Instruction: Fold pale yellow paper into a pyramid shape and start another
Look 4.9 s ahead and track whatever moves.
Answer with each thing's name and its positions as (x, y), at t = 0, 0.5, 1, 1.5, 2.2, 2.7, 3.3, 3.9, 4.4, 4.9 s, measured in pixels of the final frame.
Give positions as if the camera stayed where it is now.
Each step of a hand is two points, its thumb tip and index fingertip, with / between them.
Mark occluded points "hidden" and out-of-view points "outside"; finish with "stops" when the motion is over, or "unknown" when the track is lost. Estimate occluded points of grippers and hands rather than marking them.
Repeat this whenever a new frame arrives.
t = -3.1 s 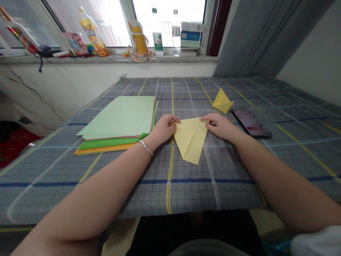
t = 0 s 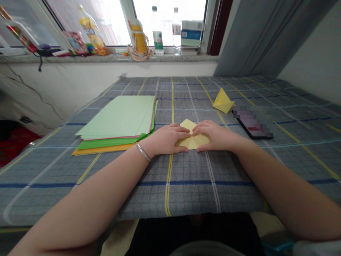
left hand: (189, 151)/(193, 136) (189, 151)/(190, 138) (189, 144)/(189, 141) (185, 144)/(182, 143) (182, 134)/(178, 131) (183, 133)/(180, 131) (187, 132)/(186, 130) (188, 134)/(190, 126) (183, 131)/(183, 122) (193, 143)/(199, 129)
right hand: (197, 151)/(193, 138) (197, 147)/(194, 142) (199, 140)/(194, 141) (196, 141)/(196, 142) (195, 131)/(196, 131) (194, 131)/(195, 130) (192, 131)/(194, 129) (193, 130)/(195, 130) (195, 130)/(197, 130) (197, 129)/(198, 130)

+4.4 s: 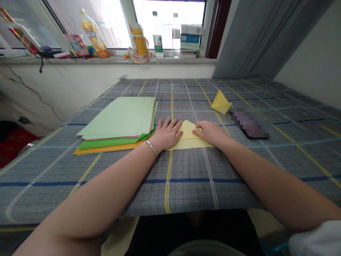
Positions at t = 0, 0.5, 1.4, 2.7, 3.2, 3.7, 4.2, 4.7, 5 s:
left hand: (182, 132)/(182, 123) (192, 143)/(197, 130) (194, 145)/(201, 136) (191, 138)/(195, 129) (190, 136)/(195, 128) (190, 136)/(194, 127) (189, 137)/(194, 127) (187, 136)/(195, 131) (188, 137)/(193, 138)
right hand: (194, 130)/(196, 131) (196, 130)/(197, 131) (211, 134)/(210, 129) (193, 138)/(191, 141) (197, 138)/(198, 141) (203, 137)/(203, 141) (212, 135)/(214, 141) (221, 137)/(221, 141) (216, 127)/(215, 130)

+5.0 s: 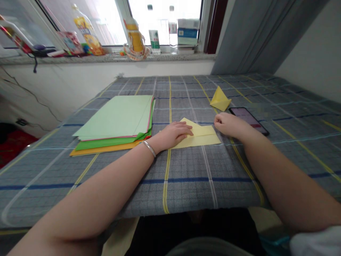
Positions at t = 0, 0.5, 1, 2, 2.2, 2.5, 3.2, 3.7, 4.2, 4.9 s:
pale yellow folded paper sheet: (190, 135) (189, 134) (187, 134) (187, 135) (187, 135) (187, 135) (191, 136) (196, 131) (194, 112) (196, 121)
left hand: (187, 135)/(192, 136) (185, 137)/(188, 139) (174, 138)/(173, 141) (157, 139)/(157, 143) (156, 139)/(157, 143) (161, 136)/(159, 139) (187, 137)/(191, 135) (187, 134)/(192, 127) (192, 144)/(195, 120) (180, 130)/(193, 127)
right hand: (216, 125)/(215, 128) (194, 132)/(189, 119) (195, 133)/(192, 113) (205, 135)/(203, 113) (209, 134)/(205, 115) (212, 134)/(205, 118) (196, 128)/(197, 127) (201, 123)/(204, 125) (202, 123)/(201, 125) (201, 126)/(204, 106)

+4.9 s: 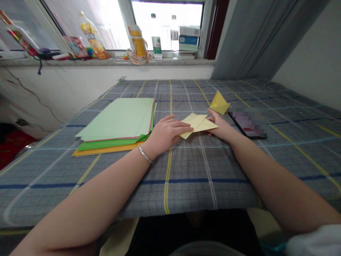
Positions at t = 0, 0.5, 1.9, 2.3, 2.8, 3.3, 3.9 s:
pale yellow folded paper sheet: (196, 124) (193, 117) (191, 137) (191, 137) (191, 137) (191, 136) (190, 131)
left hand: (181, 132)/(193, 130) (176, 117)/(177, 116) (175, 133)/(179, 129) (185, 141)/(190, 139) (188, 153)/(190, 140) (186, 148)/(188, 142) (184, 135)/(178, 138)
right hand: (201, 129)/(204, 109) (205, 118)/(204, 117) (204, 131)/(201, 129) (197, 139)/(192, 137) (196, 150)/(190, 138) (196, 150)/(192, 138) (198, 135)/(199, 134)

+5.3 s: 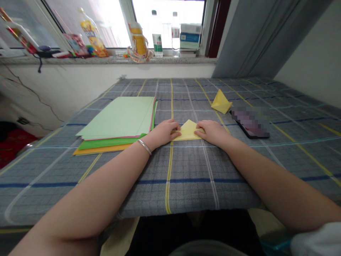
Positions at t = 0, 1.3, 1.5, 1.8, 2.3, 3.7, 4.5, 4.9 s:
left hand: (181, 134)/(179, 133) (191, 135)/(189, 134) (193, 139)/(195, 127) (192, 138)/(194, 127) (191, 143)/(199, 130) (194, 147)/(201, 138) stops
right hand: (196, 131)/(197, 131) (196, 130)/(197, 131) (195, 130)/(196, 131) (199, 135)/(201, 130) (201, 133)/(204, 133) (204, 135)/(204, 128) (207, 137)/(203, 120) (212, 137)/(207, 118)

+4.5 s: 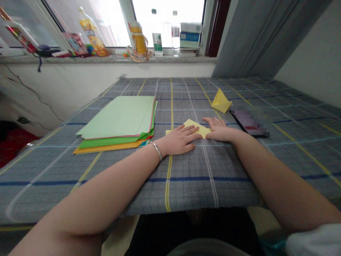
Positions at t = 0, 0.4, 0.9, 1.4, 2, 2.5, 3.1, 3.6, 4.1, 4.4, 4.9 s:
left hand: (194, 146)/(201, 138) (194, 146)/(200, 138) (194, 146)/(200, 138) (194, 146)/(200, 138) (194, 146)/(200, 140) (187, 140)/(193, 142) (179, 140)/(182, 143) (162, 136)/(165, 142) (166, 132)/(164, 138) (179, 140)/(176, 132) (176, 139)/(175, 133)
right hand: (206, 136)/(202, 120) (212, 136)/(207, 118) (218, 136)/(210, 117) (221, 137)/(211, 118) (201, 135)/(193, 121) (203, 136)/(194, 121) (203, 136)/(192, 121) (203, 136)/(193, 121) (203, 136)/(194, 120) (206, 137)/(197, 120) (220, 136)/(209, 118)

